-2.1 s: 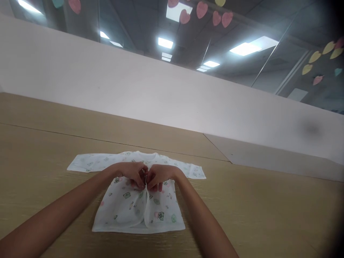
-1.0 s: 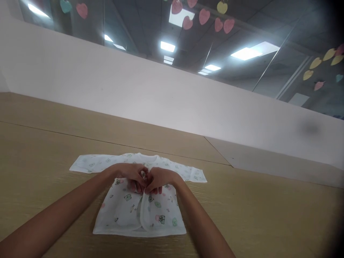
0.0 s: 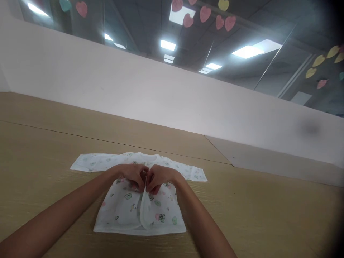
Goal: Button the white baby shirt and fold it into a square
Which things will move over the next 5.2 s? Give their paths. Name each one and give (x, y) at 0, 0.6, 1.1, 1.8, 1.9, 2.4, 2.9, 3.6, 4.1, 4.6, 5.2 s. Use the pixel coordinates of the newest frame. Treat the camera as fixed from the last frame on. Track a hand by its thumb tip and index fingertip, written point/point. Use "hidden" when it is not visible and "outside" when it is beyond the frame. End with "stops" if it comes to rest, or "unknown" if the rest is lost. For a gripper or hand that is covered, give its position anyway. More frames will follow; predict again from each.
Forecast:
white patterned baby shirt: (141, 193) (142, 194) (142, 193) (141, 195) (141, 195) (141, 196) (141, 195) (141, 189) (142, 190) (151, 138) (143, 183)
left hand: (143, 190)/(150, 180) (143, 191)/(150, 180) (143, 190)/(150, 179) (146, 191)/(152, 182) (146, 191)/(153, 180) (145, 193)/(150, 183) (142, 194)/(142, 181) (111, 160)/(117, 157) (99, 158)/(97, 156) (112, 109)/(105, 110) (75, 159)/(73, 161)
right hand: (149, 192)/(148, 189) (148, 191)/(148, 190) (148, 193)/(148, 192) (149, 192)/(148, 192) (149, 192)/(148, 192) (151, 192)/(152, 194) (148, 194)/(153, 193) (183, 167)/(181, 164) (194, 170)/(197, 172) (205, 133)/(204, 136) (223, 190)/(218, 188)

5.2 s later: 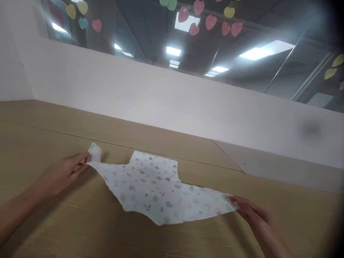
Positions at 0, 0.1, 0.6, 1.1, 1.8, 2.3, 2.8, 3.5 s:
white patterned baby shirt: (152, 188) (151, 195) (144, 199) (150, 202) (149, 200) (148, 199) (149, 200) (152, 216)
left hand: (89, 162)/(87, 164) (84, 173)/(81, 176) (79, 208)/(88, 192) (127, 211)/(128, 184) (119, 230)/(129, 207) (110, 227)/(126, 212) (101, 225)/(113, 208) (98, 220)/(114, 204)
right hand: (235, 199)/(229, 197) (237, 206)/(233, 203) (158, 194)/(150, 190) (166, 181)/(162, 178) (158, 207)/(157, 197) (162, 197)/(159, 191) (189, 215)/(178, 213) (198, 230)/(190, 222)

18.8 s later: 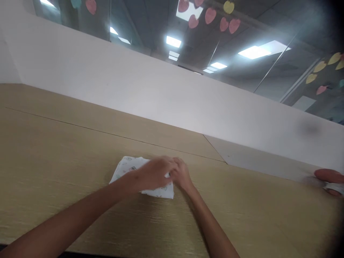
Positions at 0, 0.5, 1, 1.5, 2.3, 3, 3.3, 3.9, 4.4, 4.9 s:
white patterned baby shirt: (141, 169) (153, 166) (153, 188) (141, 196) (137, 175) (137, 179) stops
left hand: (175, 178)/(179, 177) (141, 150)/(133, 152) (142, 136)/(136, 139) (120, 153)/(118, 155) (114, 143)/(113, 143) (143, 156)/(142, 157) stops
right hand: (169, 164)/(168, 164) (189, 152)/(190, 154) (189, 137)/(188, 141) (175, 167)/(180, 170) (182, 151)/(186, 158) (150, 156)/(147, 156) (147, 158)/(145, 157) (149, 156)/(146, 158) (149, 158)/(146, 155) (149, 157)/(146, 154)

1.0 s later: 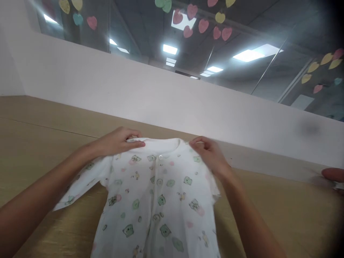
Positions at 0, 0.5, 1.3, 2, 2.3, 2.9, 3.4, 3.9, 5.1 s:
white patterned baby shirt: (157, 197) (144, 205) (139, 183) (140, 187) stops
left hand: (144, 144)/(138, 147) (122, 161)/(120, 163) (116, 150)/(114, 150) (145, 162)/(144, 163) (143, 164)/(145, 164) (144, 163)/(146, 164) stops
right hand: (190, 142)/(190, 146) (178, 173)/(183, 176) (184, 156)/(189, 163) (152, 163)/(149, 162) (149, 165)/(147, 164) (151, 163)/(148, 165) (151, 164)/(148, 161) (151, 164)/(148, 160) (148, 170)/(146, 171)

